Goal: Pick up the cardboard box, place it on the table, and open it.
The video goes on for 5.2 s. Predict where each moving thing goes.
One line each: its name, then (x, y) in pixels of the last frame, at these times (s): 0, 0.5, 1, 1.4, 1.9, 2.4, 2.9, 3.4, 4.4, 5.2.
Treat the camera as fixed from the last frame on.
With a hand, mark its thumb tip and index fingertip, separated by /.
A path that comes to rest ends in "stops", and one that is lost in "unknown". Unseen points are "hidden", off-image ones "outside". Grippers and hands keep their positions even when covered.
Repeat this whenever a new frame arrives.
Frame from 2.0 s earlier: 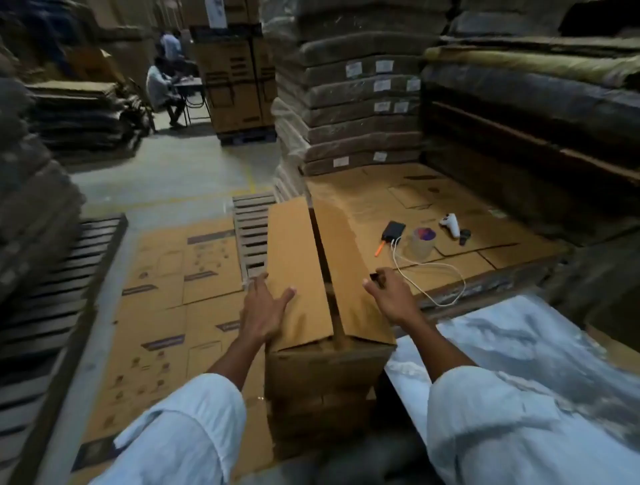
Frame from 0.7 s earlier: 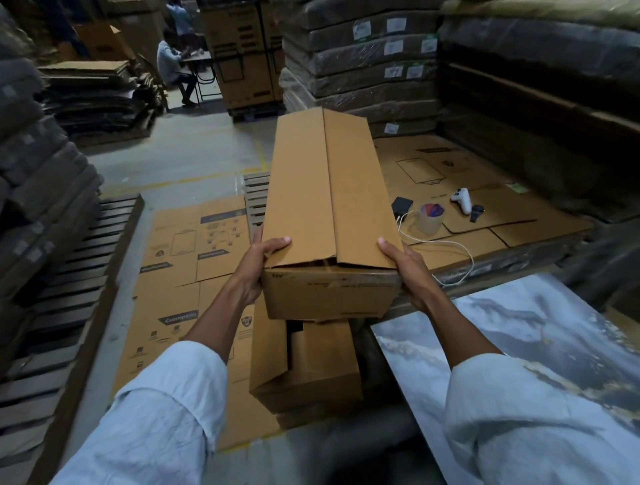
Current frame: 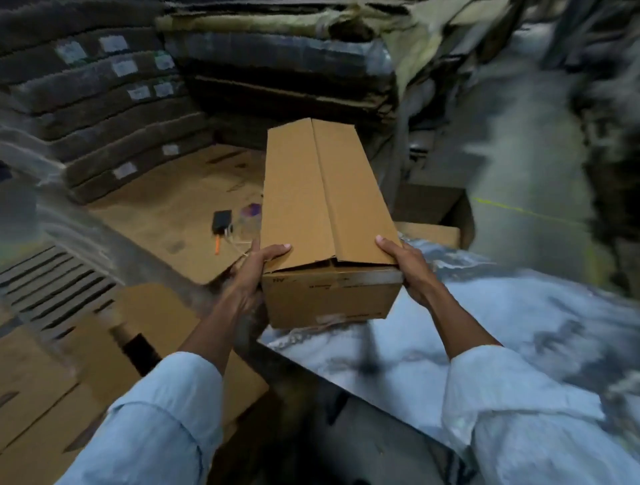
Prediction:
brown Crompton cardboard box: (328, 225) (467, 325) (466, 334) (476, 344) (476, 343) (467, 333) (461, 331) (463, 336) (470, 330) (475, 311)
left hand: (290, 251)/(281, 241) (420, 323)/(414, 308) (428, 390)/(396, 318) (378, 313)/(371, 315) (375, 331)/(356, 321) (386, 348)/(364, 332) (384, 348)/(368, 332) (384, 346)/(365, 336) (352, 328)/(353, 329) (529, 383)/(508, 335)
right hand: (374, 236)/(374, 241) (529, 364)/(524, 361) (471, 405)/(517, 372) (626, 422)/(583, 425) outside (599, 409)/(609, 411) (432, 360)/(455, 340) (440, 381)/(462, 397) (416, 333)/(419, 346) (519, 417)/(493, 410)

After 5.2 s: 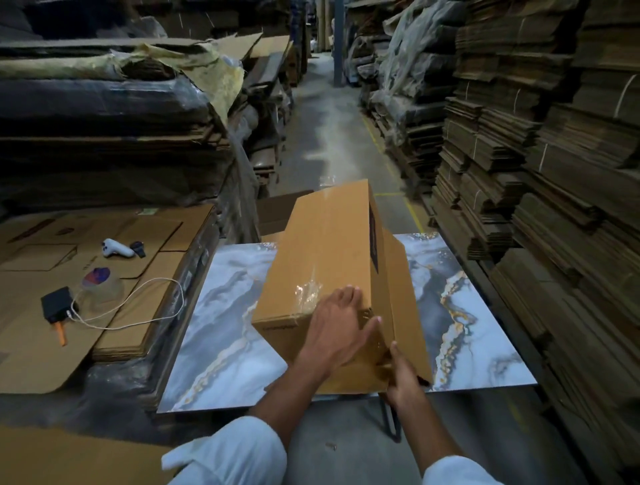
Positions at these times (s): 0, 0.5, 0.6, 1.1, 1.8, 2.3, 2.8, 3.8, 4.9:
brown Crompton cardboard box: (335, 280) (353, 300) (353, 300) (354, 306) (349, 306) (350, 308) (353, 305) (313, 314) (371, 307)
left hand: (379, 313)/(359, 287) (327, 316)/(303, 293) (328, 330)/(302, 300) (334, 372)/(317, 327) (322, 376)/(316, 326) (314, 375)/(319, 335) (312, 375)/(318, 334) (360, 354)/(367, 345) (251, 324)/(251, 330)
right hand: (391, 342)/(375, 347) (406, 314)/(406, 301) (380, 318)/(381, 305) (367, 310)/(364, 312) (367, 311)/(353, 300) (382, 354)/(374, 363) (356, 370)/(366, 373) (351, 292)/(351, 289) (324, 315)/(328, 294)

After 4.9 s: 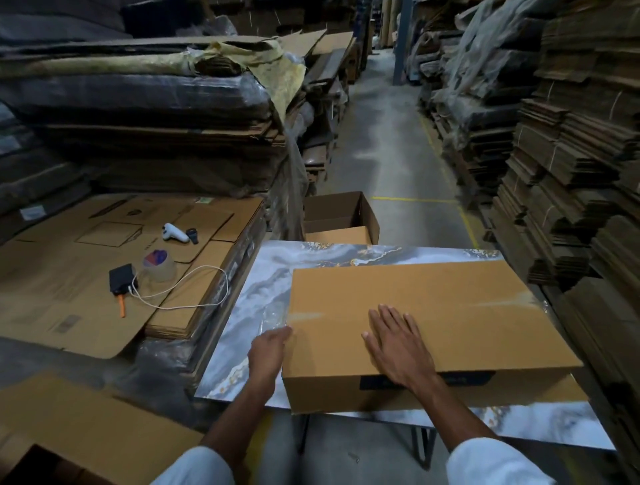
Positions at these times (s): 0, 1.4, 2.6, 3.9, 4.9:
brown Crompton cardboard box: (420, 330) (420, 339) (427, 359) (400, 341) (396, 345)
left hand: (291, 327)/(290, 334) (329, 343)/(300, 310) (359, 366)/(349, 361) (273, 343)/(270, 370) (259, 347)/(249, 376)
right hand: (367, 331)/(373, 307) (367, 347)/(383, 311) (395, 378)/(413, 391) (515, 318)/(504, 309) (505, 362)/(530, 327)

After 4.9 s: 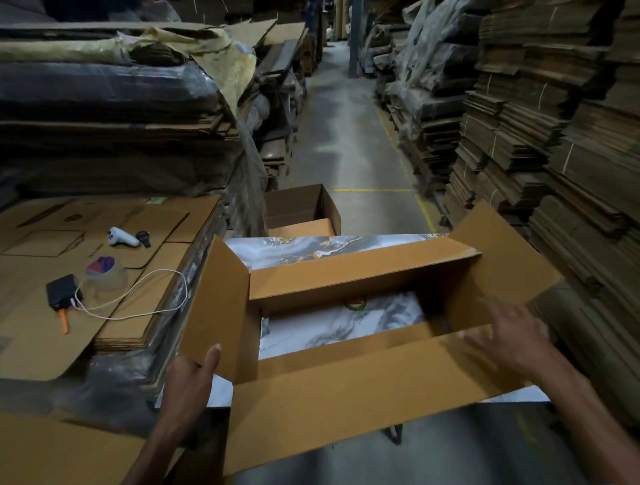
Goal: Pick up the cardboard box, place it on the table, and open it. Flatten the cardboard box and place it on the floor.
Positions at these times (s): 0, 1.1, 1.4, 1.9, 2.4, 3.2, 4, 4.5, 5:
brown Crompton cardboard box: (355, 330) (368, 322) (372, 319) (359, 297) (345, 293) (339, 305) (315, 284) (161, 300) outside
left hand: (218, 348)/(209, 378) (280, 449)/(273, 407) (301, 418)/(273, 376) (306, 346)/(298, 375) (290, 346)/(285, 346) (281, 361)/(279, 355) (262, 340)/(261, 333) (92, 465)/(93, 450) unknown
right hand: (453, 335)/(475, 301) (406, 302)/(396, 271) (381, 295)/(404, 293) (341, 333)/(353, 311) (306, 378)/(306, 391) (377, 359)/(377, 351) (362, 324)/(362, 310) (251, 338)/(246, 320) outside

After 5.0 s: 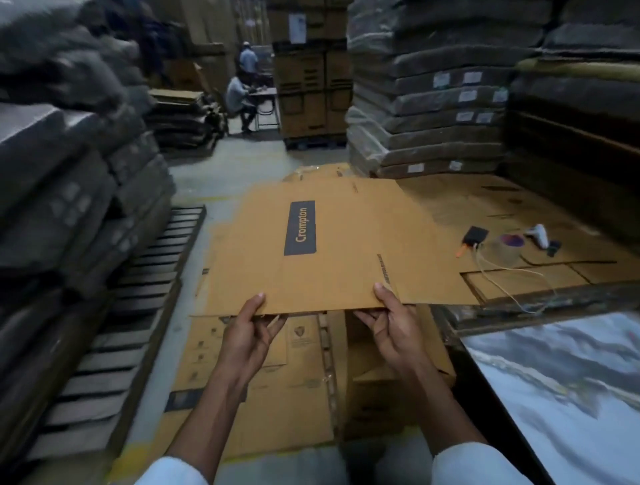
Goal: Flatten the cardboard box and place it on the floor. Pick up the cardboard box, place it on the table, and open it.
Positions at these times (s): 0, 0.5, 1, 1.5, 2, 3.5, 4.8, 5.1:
brown Crompton cardboard box: (330, 243) (244, 269) (247, 314) (265, 364) (267, 379) stops
brown Crompton cardboard box: (385, 360) (385, 360) (385, 360) (385, 360) (385, 360) (385, 324) (366, 277) (403, 248)
left hand: (267, 297)/(270, 295) (159, 305)/(162, 304) (187, 329)/(187, 328) (224, 399)/(223, 405) (226, 440)/(228, 443) (358, 366)/(355, 372) (334, 274)/(313, 277) (360, 253)/(353, 253)
right hand: (373, 290)/(377, 276) (246, 290)/(254, 288) (249, 320)/(259, 318) (271, 389)/(277, 387) (275, 432)/(274, 438) (445, 355)/(456, 364) (413, 277)/(409, 286) (451, 263)/(462, 262)

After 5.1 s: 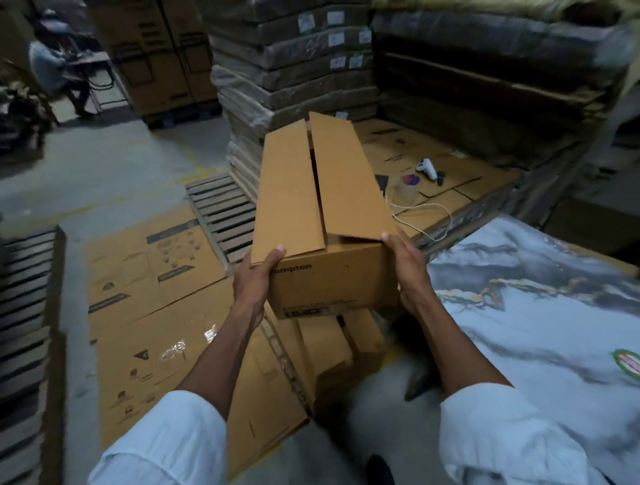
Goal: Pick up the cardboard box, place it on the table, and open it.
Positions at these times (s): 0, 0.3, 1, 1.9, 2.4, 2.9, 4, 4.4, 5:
brown Crompton cardboard box: (322, 220) (455, 228) (635, 352) outside outside outside outside outside outside
left hand: (284, 247)/(274, 247) (422, 245)/(406, 246) (638, 344)/(609, 318) (592, 339)/(598, 302) (618, 362)/(634, 315) (613, 300)/(633, 273) (611, 243)/(594, 244) (593, 238)/(614, 240) (593, 240)/(609, 238)
right hand: (382, 229)/(387, 221) (554, 268)/(556, 260) outside outside outside outside outside outside outside

